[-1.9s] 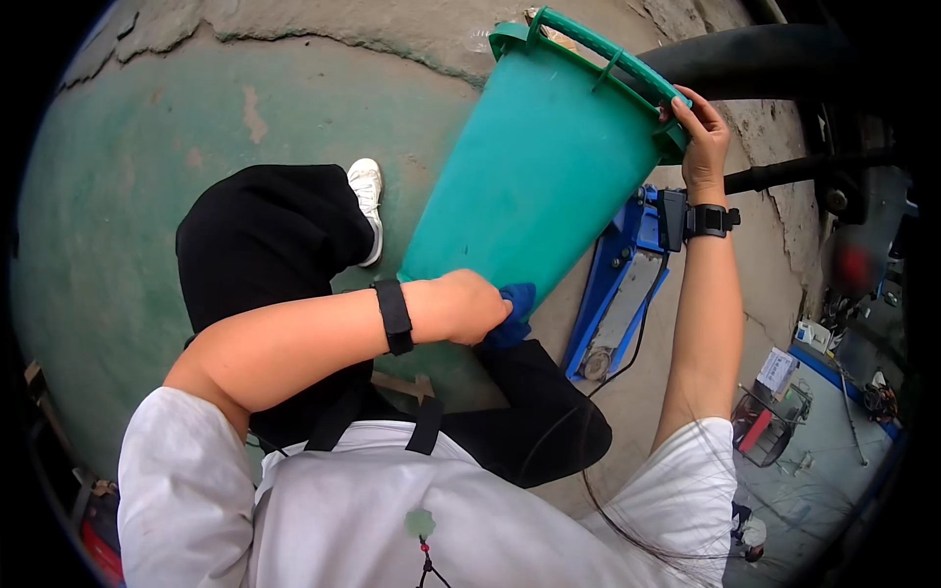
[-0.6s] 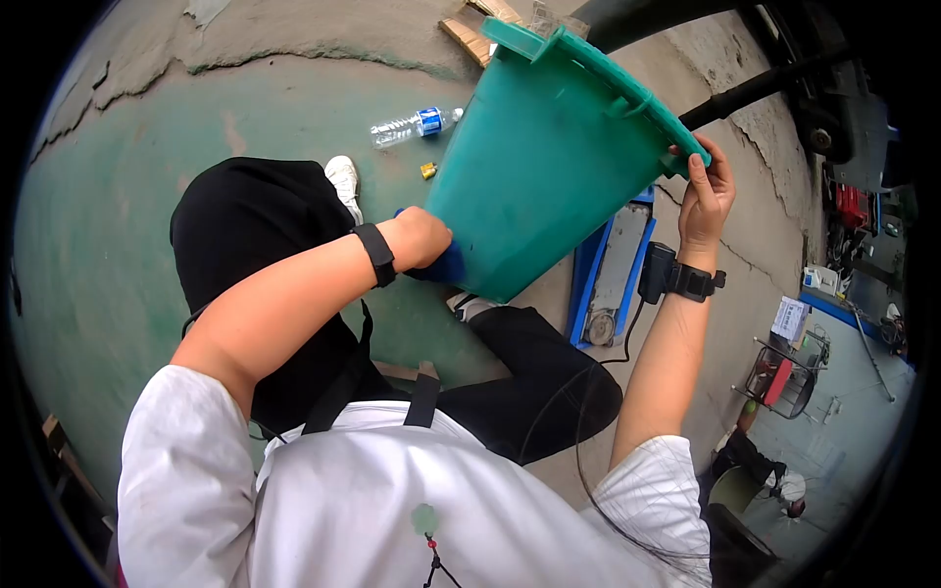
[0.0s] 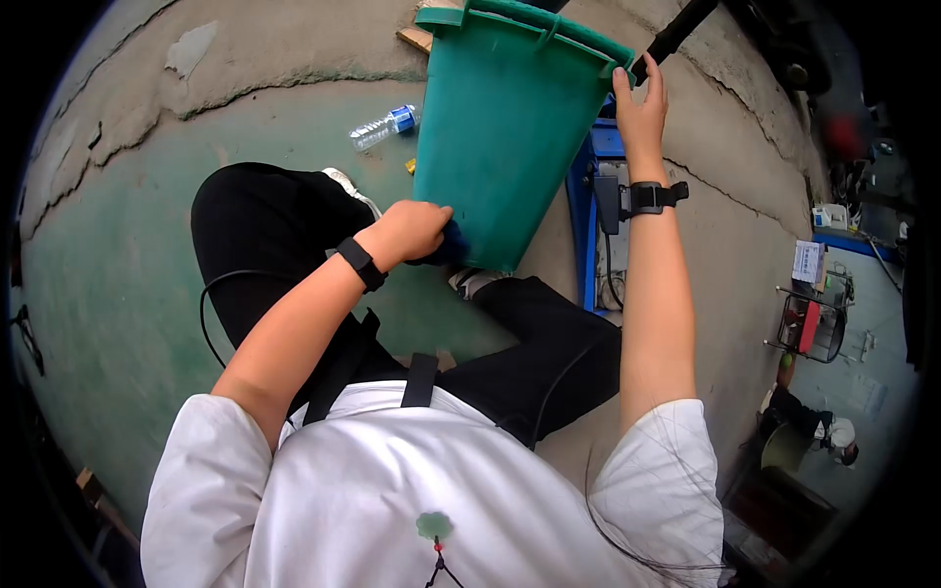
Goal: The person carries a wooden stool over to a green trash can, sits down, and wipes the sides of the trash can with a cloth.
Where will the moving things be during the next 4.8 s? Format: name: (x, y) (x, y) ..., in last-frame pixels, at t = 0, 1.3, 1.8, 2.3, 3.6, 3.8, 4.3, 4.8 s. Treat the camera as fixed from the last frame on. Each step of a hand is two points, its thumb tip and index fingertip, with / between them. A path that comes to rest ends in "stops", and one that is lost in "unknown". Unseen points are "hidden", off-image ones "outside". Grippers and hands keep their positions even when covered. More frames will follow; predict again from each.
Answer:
green plastic trash can: (503, 129) (496, 136) (503, 127) (486, 127) (475, 123) (473, 143) (475, 132) (459, 137)
dark blue cloth: (450, 244) (532, 41) (548, 31) (514, 38) (488, 26) (494, 42) (530, 34) (511, 39)
left hand: (434, 232)/(437, 220) (546, 5)/(532, 16) (521, 39)/(536, 6) (468, 56)/(485, 23) (485, 6)/outside (486, 51)/(466, 21) (477, 18)/outside (476, 29)/(509, 0)
right hand: (617, 70)/(642, 55) (551, 5)/(563, 22) (570, 58)/(582, 35) (553, 65)/(565, 42) (513, 26)/(515, 14) (514, 45)/(513, 26) (570, 47)/(576, 32) (552, 55)/(553, 36)

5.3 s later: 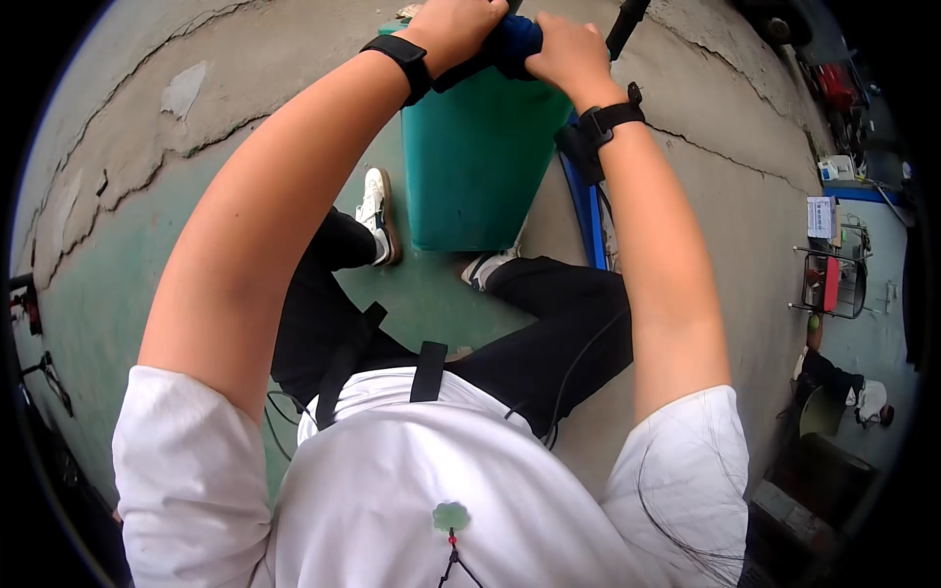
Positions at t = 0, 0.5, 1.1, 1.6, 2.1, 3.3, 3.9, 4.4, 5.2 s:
green plastic trash can: (475, 144) (463, 139) (472, 143) (472, 139) (481, 110) stops
dark blue cloth: (512, 46) (490, 42) (492, 50) (494, 45) (523, 50) (476, 99) (482, 113) (466, 138) (416, 135)
left hand: (476, 42)/(475, 26) (469, 45)/(453, 36) (458, 72)/(457, 50) (460, 29)/(474, 15) (465, 43)/(491, 8) (452, 117)/(467, 68) (457, 95)/(485, 48) (438, 139)/(459, 89) (397, 115)/(415, 76)
right hand: (542, 53)/(543, 35) (518, 54)/(523, 41) (528, 48)/(521, 43) (523, 41)/(525, 20) (574, 77)/(566, 46) (491, 107)/(492, 70) (513, 98)/(502, 57) (481, 133)/(476, 88) (438, 135)/(430, 84)

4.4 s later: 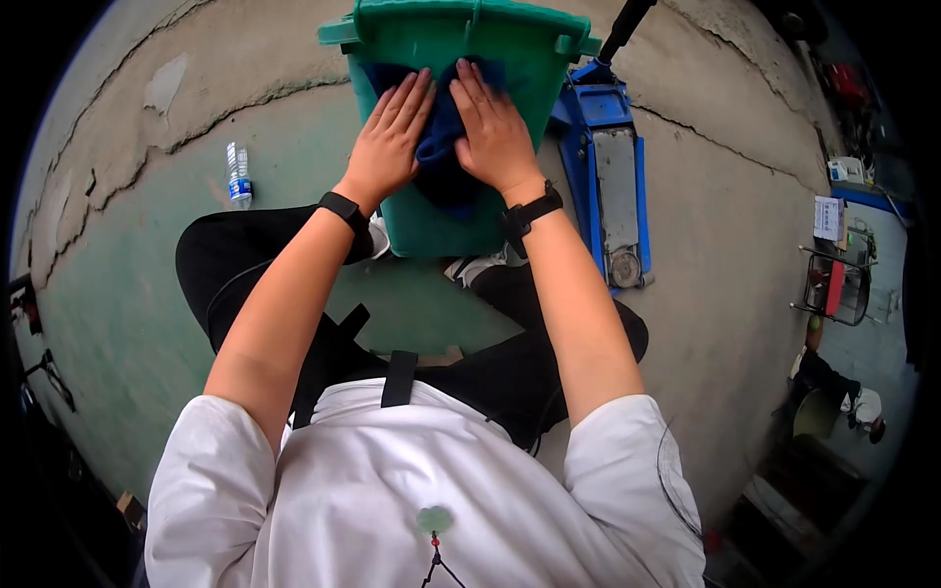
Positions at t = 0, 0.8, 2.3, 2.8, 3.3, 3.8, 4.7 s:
dark blue cloth: (443, 140) (385, 138) (431, 226) (475, 133) (467, 204) (489, 179) (454, 216)
left hand: (412, 140)/(434, 83) (363, 116)/(381, 70) (417, 251)/(428, 216) (457, 125)/(476, 82) (445, 221)/(464, 188) (467, 194)/(490, 157) (433, 208)/(458, 178)
right hand: (462, 132)/(453, 81) (412, 135)/(399, 78) (446, 238)/(444, 206) (496, 119)/(503, 77) (478, 211)/(498, 179) (508, 185)/(536, 157) (486, 241)/(511, 236)

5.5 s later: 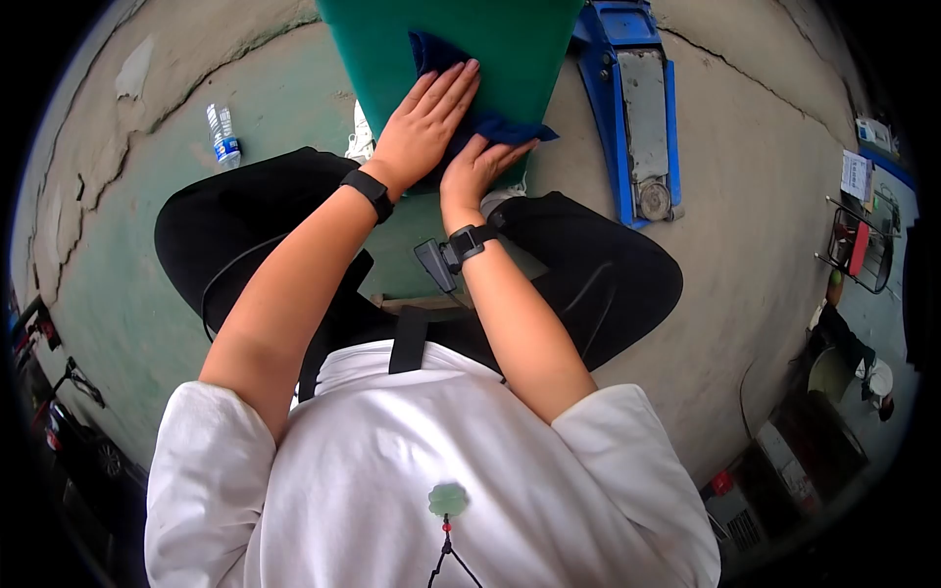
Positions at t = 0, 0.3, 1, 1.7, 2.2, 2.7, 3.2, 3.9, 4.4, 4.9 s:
green plastic trash can: (493, 59) (493, 59) (493, 59) (493, 59) (434, 70) (409, 85) (296, 64) (378, 38) (302, 75) (302, 75)
dark blue cloth: (475, 121) (481, 141) (358, 28) (333, 24) (360, 6) (356, 57) outside outside (473, 56) (491, 66)
left hand: (456, 120)/(475, 76) (452, 177)/(476, 141) (364, 53)/(348, 1) (297, 54)/(253, 4) (336, 56)/(302, 22) (309, 92)/(270, 31) (416, 54)/outside outside (435, 72)/(435, 50) (452, 82)/(455, 62)
right hand: (482, 131)/(532, 136) (499, 147)/(530, 163) (355, 49)/outside outside outside outside outside outside (490, 34)/outside (523, 46)/(556, 25)

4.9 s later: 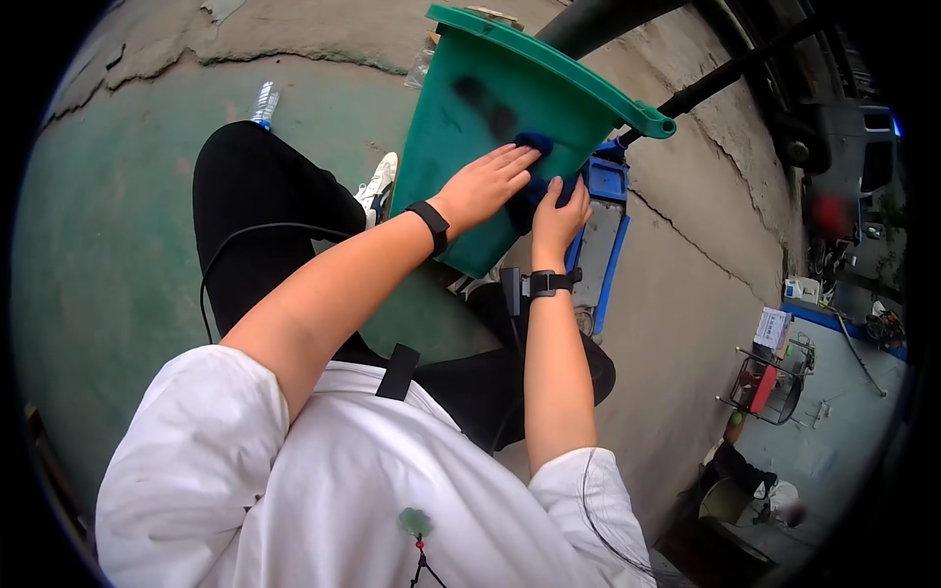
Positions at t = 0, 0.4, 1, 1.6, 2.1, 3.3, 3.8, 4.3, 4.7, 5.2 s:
dark blue cloth: (532, 184) (487, 133) (447, 53) (648, 200) (422, 92) (515, 157) (462, 226) (469, 221) (494, 245) (471, 251)
left hand: (509, 183)/(517, 171) (465, 100)/(472, 71) (419, 32)/(431, 2) (592, 200)/(608, 194) (402, 52)/(400, 33) (512, 133)/(534, 97) (438, 213)/(457, 184) (467, 215)/(489, 190) (427, 233)/(453, 229) (421, 237)/(430, 230)
right hand: (555, 179)/(579, 173) (525, 126)/(574, 110) (483, 49)/(489, 20) (680, 206)/(695, 201) (448, 90)/(450, 73) (532, 161)/(553, 133) (505, 196)/(519, 167) (485, 230)/(487, 204) (544, 212)/(557, 191) (497, 240)/(526, 240)

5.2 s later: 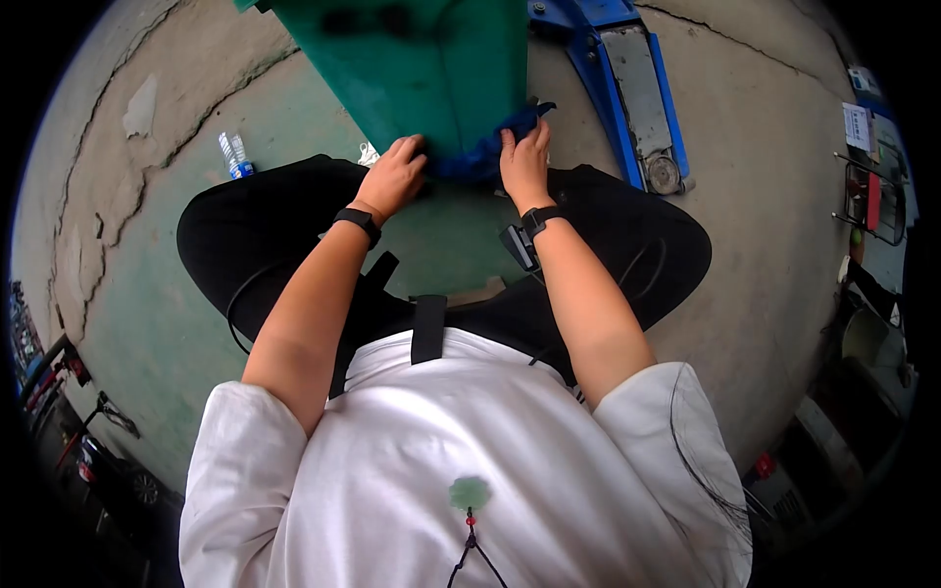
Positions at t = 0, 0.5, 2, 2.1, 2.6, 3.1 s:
dark blue cloth: (478, 156) (447, 149) (336, 119) (357, 145) (476, 176) (479, 102)
left hand: (417, 172)/(422, 161) (373, 83)/(377, 73) (382, 143)/(364, 132) (399, 171)/(378, 152) (459, 178)/(456, 179) (453, 105)/(460, 104)
right hand: (499, 130)/(536, 112) (505, 124)/(526, 116) (356, 140)/(336, 123) (382, 161)/(361, 148) (506, 182)/(500, 182) (485, 58)/(472, 34)

